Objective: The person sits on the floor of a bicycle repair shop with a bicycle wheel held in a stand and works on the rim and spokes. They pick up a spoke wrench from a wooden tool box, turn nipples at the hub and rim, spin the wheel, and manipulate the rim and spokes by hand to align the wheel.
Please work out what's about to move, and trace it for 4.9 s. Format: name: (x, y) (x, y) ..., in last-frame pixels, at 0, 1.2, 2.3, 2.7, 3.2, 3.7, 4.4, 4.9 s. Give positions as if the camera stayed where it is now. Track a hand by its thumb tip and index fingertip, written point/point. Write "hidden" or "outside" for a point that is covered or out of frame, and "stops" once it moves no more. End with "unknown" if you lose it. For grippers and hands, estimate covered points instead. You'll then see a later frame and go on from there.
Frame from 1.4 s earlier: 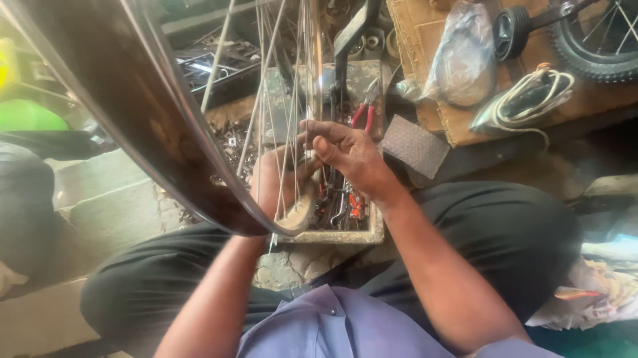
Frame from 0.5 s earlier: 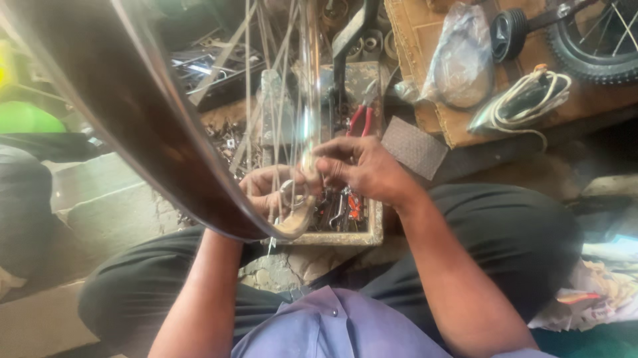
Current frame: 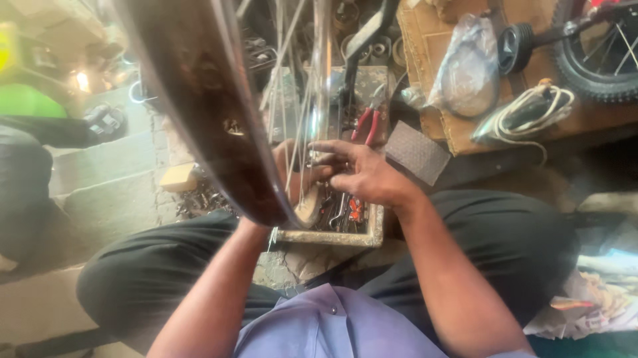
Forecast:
chrome spoked bicycle wheel without tire: (239, 104) (309, 97) (305, 101) (305, 103) (296, 108) (272, 111) (262, 117) (262, 117)
left hand: (322, 168)/(306, 153) (299, 215)/(292, 195) (298, 216)/(292, 204) (298, 217)/(292, 207) (281, 218)/(269, 206) (266, 208)/(247, 195) (268, 201)/(250, 189) (265, 196)/(248, 180)
right hand: (327, 178)/(311, 148) (346, 153)/(343, 147) (346, 153)/(343, 150) (346, 153)/(344, 151) (347, 153)/(346, 149) (343, 153)/(339, 147) (323, 150)/(320, 150) (317, 164)/(315, 158)

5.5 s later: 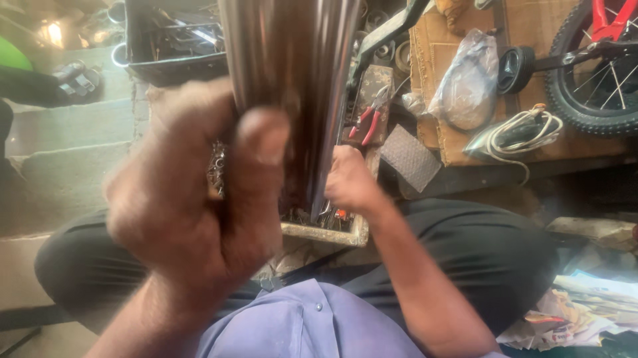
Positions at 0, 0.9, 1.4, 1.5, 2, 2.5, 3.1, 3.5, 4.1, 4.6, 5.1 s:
chrome spoked bicycle wheel without tire: (293, 99) (296, 97) (289, 91) (298, 100) (298, 100) (292, 98) (286, 103) (303, 96) (322, 94) (340, 89) (340, 89)
small metal spoke wrench: hidden hidden hidden hidden hidden hidden hidden (358, 130) (357, 153) hidden hidden
left hand: (253, 128)/(266, 108) (234, 32)/(241, 40) outside (169, 11)/(187, 13) outside (172, 1)/outside (163, 12)/outside (223, 64)/(229, 41) (271, 240)/(265, 233) (290, 209)/(289, 189) (292, 206)/(293, 188)
right hand: (311, 172)/(309, 169) (315, 152)/(318, 146) (312, 157)/(301, 150) (314, 154)/(306, 146) (317, 163)/(309, 148) (320, 153)/(314, 143) (319, 157)/(320, 154) (346, 134)/(344, 126) (342, 159)/(339, 156) (335, 163)/(337, 149) (337, 162)/(338, 142)

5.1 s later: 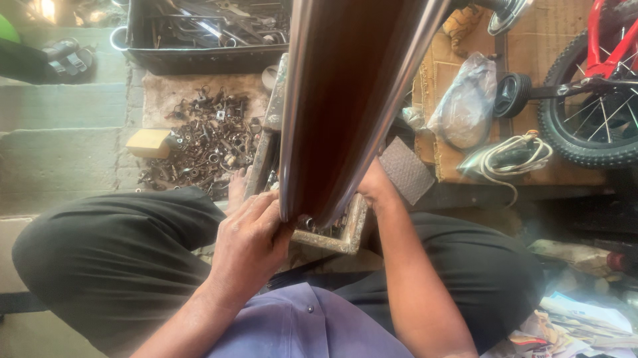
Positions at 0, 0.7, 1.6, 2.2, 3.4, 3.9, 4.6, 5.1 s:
chrome spoked bicycle wheel without tire: (345, 101) (348, 102) (360, 102) (359, 104) (356, 108) (346, 111) (335, 111) (351, 96)
left hand: (292, 215)/(295, 198) (288, 217)/(294, 201) (289, 216)/(297, 195) (299, 217)/(293, 200) (308, 213)/(292, 193) (289, 220)/(296, 198) stops
right hand: (335, 172)/(338, 152) (338, 171)/(338, 158) (343, 172)/(341, 164) (347, 171)/(344, 164) (346, 170)/(344, 161) (341, 171)/(338, 162) (335, 169)/(334, 161) (325, 168)/(322, 151)

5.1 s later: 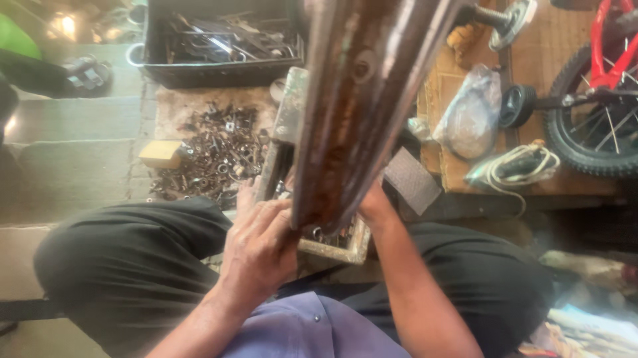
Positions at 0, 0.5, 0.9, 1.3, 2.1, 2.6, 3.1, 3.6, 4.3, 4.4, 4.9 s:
chrome spoked bicycle wheel without tire: (357, 109) (394, 31) (395, 25) (401, 27) (406, 32) (391, 35) (386, 39) (353, 80) (330, 97) (331, 98) (346, 97)
left hand: (295, 227)/(303, 213) (288, 226)/(297, 207) (294, 224)/(295, 209) (291, 228)/(294, 208) (301, 221)/(298, 205) (313, 208)/(306, 186) (312, 209)/(307, 187) (306, 223)/(300, 208) (299, 231)/(304, 223) (300, 233)/(303, 224) (353, 127)/(314, 81)
right hand: (331, 179)/(329, 162) (321, 171)/(325, 158) (318, 194)/(306, 168) (316, 176)/(317, 160) (334, 175)/(324, 155) (322, 195)/(317, 165) (327, 187)/(315, 160) (325, 183)/(325, 166) (325, 178)/(321, 184) (323, 186)/(320, 186) (346, 166)/(342, 161)

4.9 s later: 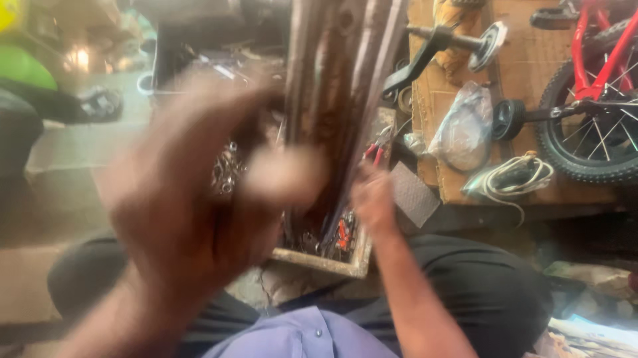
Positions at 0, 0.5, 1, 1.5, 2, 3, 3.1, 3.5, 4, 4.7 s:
chrome spoked bicycle wheel without tire: (334, 114) (365, 107) (365, 107) (365, 107) (365, 107) (368, 114) (370, 110) (371, 116) (369, 120) (369, 124)
left hand: (323, 135)/(296, 100) (283, 251)/(289, 231) (281, 255)/(277, 239) (226, 233)/(236, 232) (286, 245)/(283, 201) (300, 245)/(293, 229) (298, 243)/(293, 228) (299, 243)/(295, 229) stops
right hand: (343, 180)/(339, 175) (343, 191)/(344, 184) (343, 186)/(342, 176) (342, 189)/(341, 177) (340, 188)/(339, 182) (350, 188)/(346, 181) (350, 189)/(346, 183) (352, 190)/(349, 182) (352, 190)/(348, 183) (353, 193)/(349, 190)

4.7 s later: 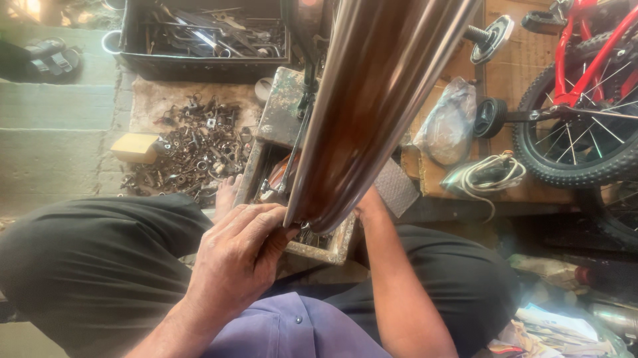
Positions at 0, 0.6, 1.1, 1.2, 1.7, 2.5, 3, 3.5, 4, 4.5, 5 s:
chrome spoked bicycle wheel without tire: (369, 109) (369, 112) (363, 113) (369, 112) (358, 110) (316, 115) (316, 115) (301, 107) (301, 115) (282, 113) (288, 112)
left hand: (293, 228)/(286, 213) (304, 223)/(289, 199) (309, 216)/(295, 197) (307, 214)/(294, 192) (287, 229)/(292, 208) (288, 228)/(293, 216) (287, 227)/(291, 216) (299, 214)/(289, 210) (299, 215)/(292, 206) (285, 226)/(290, 216) (289, 223)/(293, 211)
right hand: (336, 181)/(333, 177) (339, 174)/(334, 170) (335, 177)/(332, 170) (337, 175)/(333, 169) (329, 177)/(330, 167) (317, 167)/(315, 159) (310, 187)/(309, 185) (307, 190)/(295, 175) (295, 194)/(287, 185) (299, 187)/(305, 167) (314, 169)/(305, 167)

